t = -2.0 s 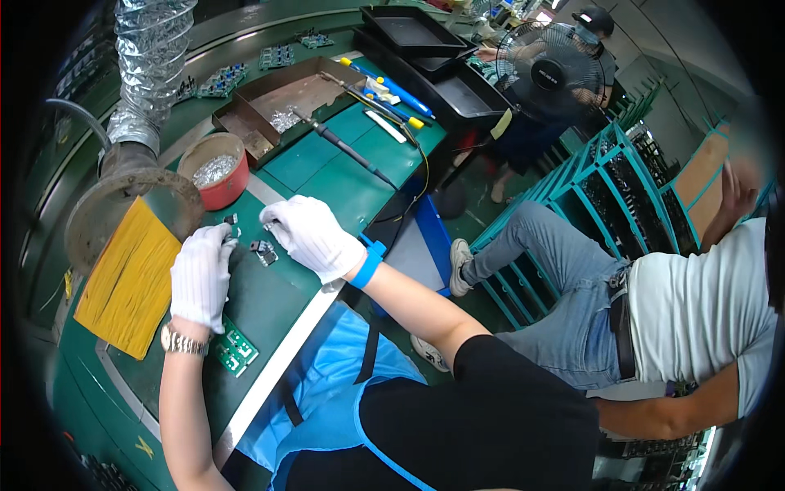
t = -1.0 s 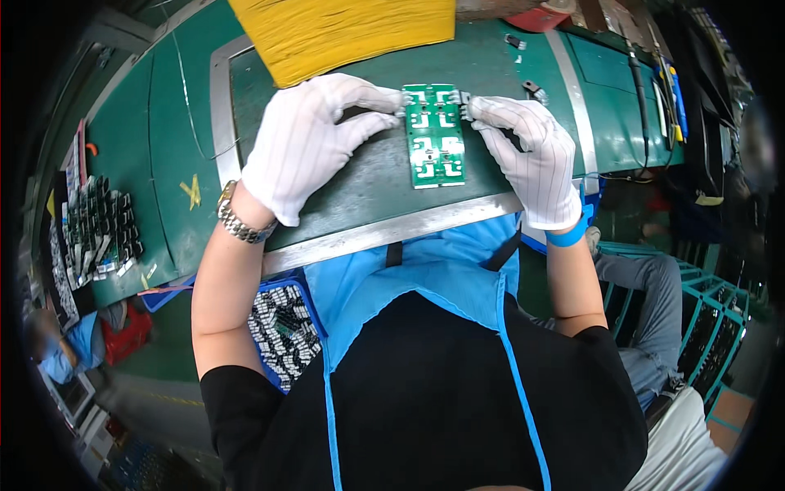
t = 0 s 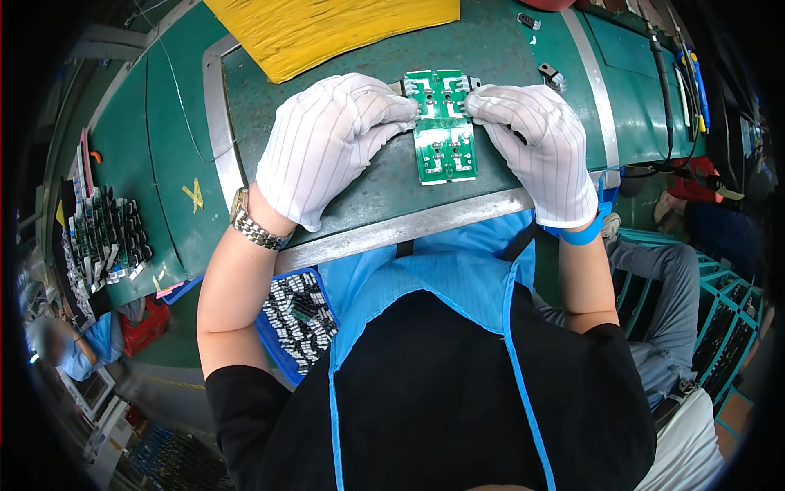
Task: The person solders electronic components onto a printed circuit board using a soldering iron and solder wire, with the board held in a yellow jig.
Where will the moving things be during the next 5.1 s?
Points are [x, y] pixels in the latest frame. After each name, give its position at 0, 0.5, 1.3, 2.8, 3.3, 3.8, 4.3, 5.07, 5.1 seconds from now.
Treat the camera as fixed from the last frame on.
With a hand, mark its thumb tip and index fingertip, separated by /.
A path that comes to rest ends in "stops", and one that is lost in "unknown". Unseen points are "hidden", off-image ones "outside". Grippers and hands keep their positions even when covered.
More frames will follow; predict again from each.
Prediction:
small black transistor: [529, 21] [529, 21] [529, 21] [415, 50] [416, 136] [417, 143] [412, 148] [399, 137] [399, 137]
small black transistor: hidden hidden hidden [559, 130] [483, 131] [471, 132] [473, 132] [480, 132] [480, 132]
left hand: [399, 127]/[404, 107] [396, 126]/[404, 107] [396, 123]/[409, 109] [395, 58]/[393, 31] [403, 145]/[404, 122] [400, 157]/[406, 135] [397, 152]/[412, 135] [426, 116]/[445, 80] [440, 105]/[463, 69]
right hand: [488, 122]/[482, 108] [488, 120]/[483, 107] [489, 121]/[484, 106] [571, 134]/[584, 107] [502, 147]/[498, 128] [493, 146]/[482, 126] [493, 146]/[481, 128] [585, 93]/[577, 66] [592, 85]/[582, 56]

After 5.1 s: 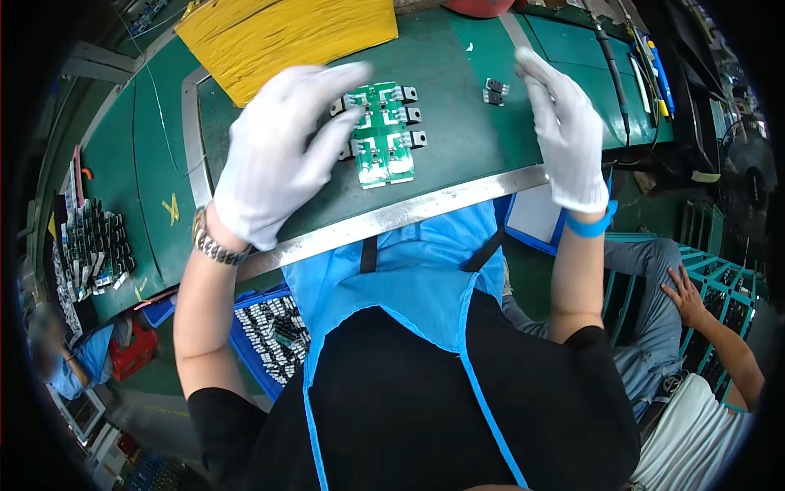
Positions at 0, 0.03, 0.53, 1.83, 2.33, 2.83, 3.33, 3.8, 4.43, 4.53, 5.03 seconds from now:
yellow rectangular jig pad: [285, 34] [285, 34] [285, 34] [285, 34] [285, 34] [285, 34] [285, 34] [280, 13] [352, 121] [336, 111] [375, 156]
small black transistor: [497, 86] [497, 86] [497, 81] hidden [359, 171] [363, 169] [363, 147] stops
small black transistor: [493, 98] [493, 98] [514, 108] [443, 143] [411, 159] [410, 159] [333, 86] stops
left hand: [360, 125]/[373, 91] [373, 114]/[389, 79] [491, 83]/[479, 72] [338, 184]/[356, 163] [336, 188]/[356, 165] [336, 187]/[359, 164] [301, 168]/[290, 137] [224, 39]/[217, 35] [379, 244]/[408, 212] [324, 201]/[349, 149] [400, 228]/[432, 188]
right hand: [521, 87]/[509, 62] [529, 79]/[515, 53] [536, 107]/[523, 91] [466, 149]/[464, 136] [434, 171]/[424, 156] [438, 169]/[426, 155] [310, 369]/[330, 343] [352, 359]/[315, 368] [445, 67]/[411, 19] [445, 48]/[419, 19] [423, 86]/[439, 51]

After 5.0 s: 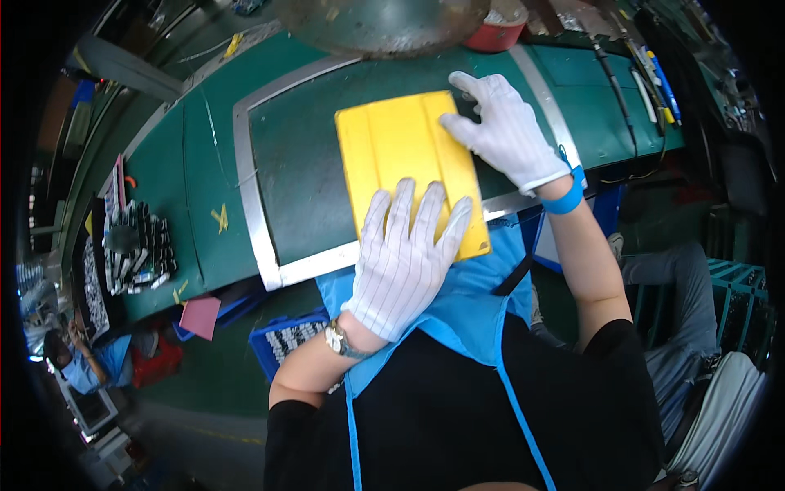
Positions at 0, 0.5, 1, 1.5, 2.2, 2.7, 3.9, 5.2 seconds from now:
green printed circuit board: hidden hidden hidden [383, 103] [413, 132] stops
yellow rectangular jig pad: [411, 178] [413, 180] [415, 176] [390, 137] [402, 161] stops
soldering iron: [613, 83] [613, 83] [613, 83] [613, 83] [613, 83] [613, 83] [629, 79] [507, 191]
thin silver solder wire: [225, 168] [225, 168] [225, 168] [225, 168] [225, 168] [225, 168] [225, 168] [343, 179]
left hand: [434, 241]/[462, 203] [431, 239]/[451, 203] [434, 247]/[457, 219] [307, 188]/[314, 161] [379, 190]/[358, 125] [410, 178]/[388, 95] [415, 183]/[390, 84] [428, 256]/[456, 242]
right hand: [450, 117]/[461, 85] [376, 139]/[415, 110] [388, 132]/[415, 121] [433, 114]/[416, 75] [487, 111]/[474, 74] [444, 166]/[432, 95] [643, 85]/[640, 92] [474, 237]/[476, 202]

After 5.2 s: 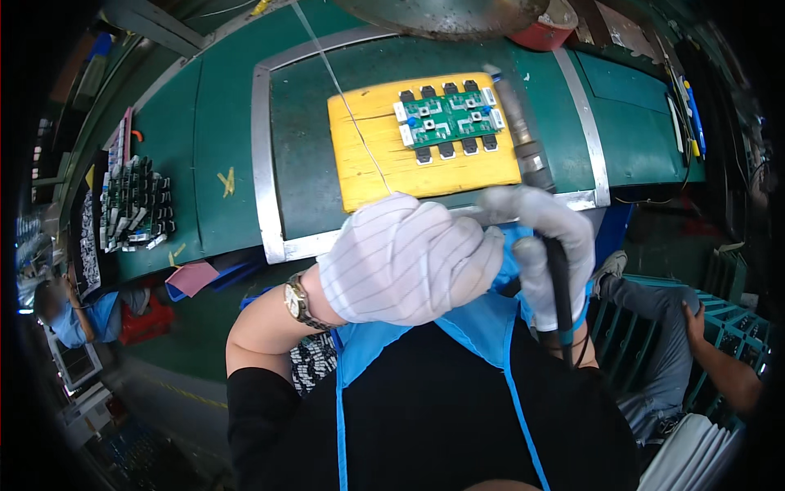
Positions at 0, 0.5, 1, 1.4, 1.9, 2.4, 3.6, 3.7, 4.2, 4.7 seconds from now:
soldering iron: [543, 203] [550, 197] [600, 174] [609, 172] [580, 200] [562, 194] [568, 200] [562, 200] [551, 194] [561, 196]
thin silver solder wire: [372, 160] [382, 121] [375, 190] [422, 66] [430, 95] [430, 98] [429, 97] [431, 101] [438, 105] [438, 103]
left hand: [448, 254]/[480, 244] [456, 214]/[480, 198] [345, 204]/[358, 205] [402, 71]/[404, 68] [404, 99]/[403, 88] [417, 104]/[413, 94] [415, 104]/[418, 94] [417, 109]/[423, 99] [416, 118]/[427, 104] [414, 118]/[427, 103]
right hand: [503, 244]/[512, 209] [508, 223]/[526, 206] [602, 184]/[600, 144] [598, 175]/[616, 151] [582, 198]/[593, 173] [545, 194]/[566, 169] [557, 201]/[566, 181] [549, 201]/[559, 178] [548, 198]/[553, 174] [550, 198]/[560, 175]

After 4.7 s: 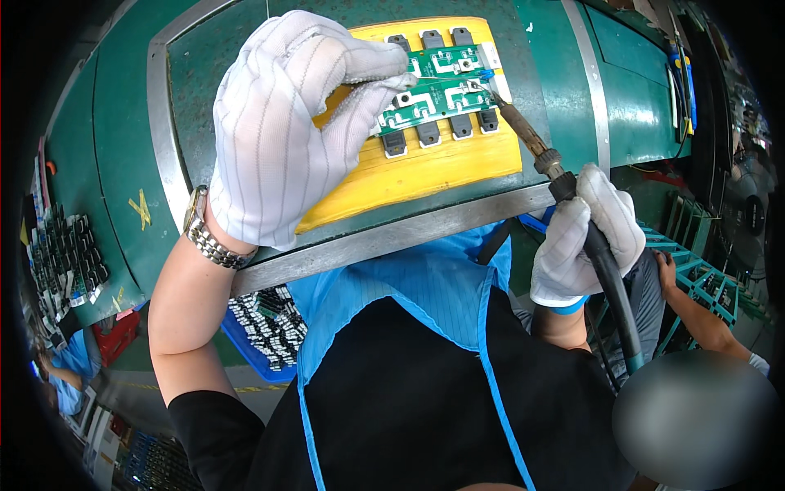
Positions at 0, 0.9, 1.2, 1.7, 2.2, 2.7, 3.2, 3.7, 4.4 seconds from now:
soldering iron: [573, 199] [580, 189] [580, 188] [590, 197] [580, 182] [583, 182] [577, 180] [574, 174] [569, 178]
thin silver solder wire: [423, 79] [425, 87] [429, 96] [429, 90] [430, 102] [428, 83] [410, 96] [422, 110] [420, 111]
left hand: [369, 85]/[391, 63] [360, 96]/[389, 69] [364, 107]/[397, 79] [373, 106]/[405, 80] [376, 113]/[406, 89] [374, 86]/[403, 65] [354, 102]/[377, 82] [367, 107]/[391, 92] [369, 110]/[392, 94]
right hand: [557, 197]/[574, 172] [578, 186]/[589, 166] [577, 184]/[591, 165] [585, 195]/[599, 172] [593, 179]/[592, 154] [597, 184]/[594, 157] [592, 178]/[589, 151] [596, 170]/[586, 145] [585, 176]/[578, 149]

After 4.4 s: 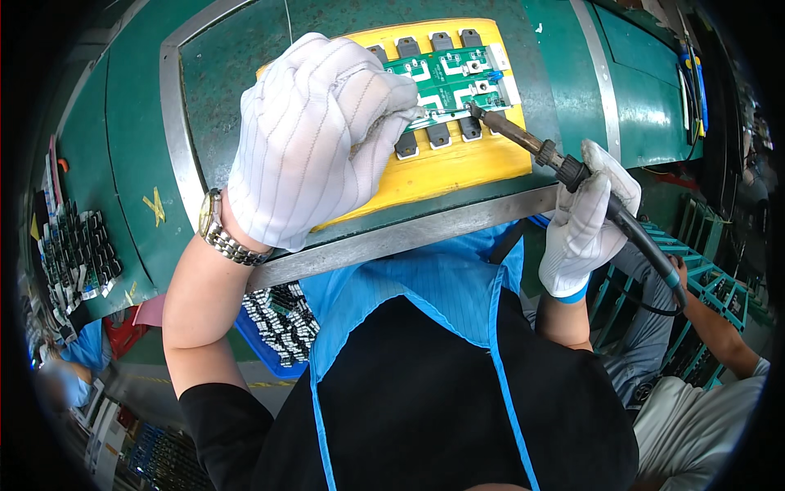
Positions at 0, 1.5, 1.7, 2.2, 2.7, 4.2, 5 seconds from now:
soldering iron: [580, 179] [590, 180] [590, 182] [568, 173] [567, 178] [555, 179] [541, 179]
thin silver solder wire: [432, 112] [409, 81] [410, 103] [417, 115] [415, 118] [421, 125] [396, 114]
left hand: [381, 110]/[404, 95] [363, 77]/[392, 63] [354, 96]/[380, 77] [373, 111]/[392, 98] [368, 114]/[390, 101] [376, 120]/[402, 105] [355, 108]/[383, 92]
right hand: [596, 177]/[589, 150] [587, 177]/[586, 151] [610, 183]/[603, 145] [584, 172]/[577, 141] [584, 180]/[577, 145] [561, 180]/[565, 143] [535, 180]/[545, 150]

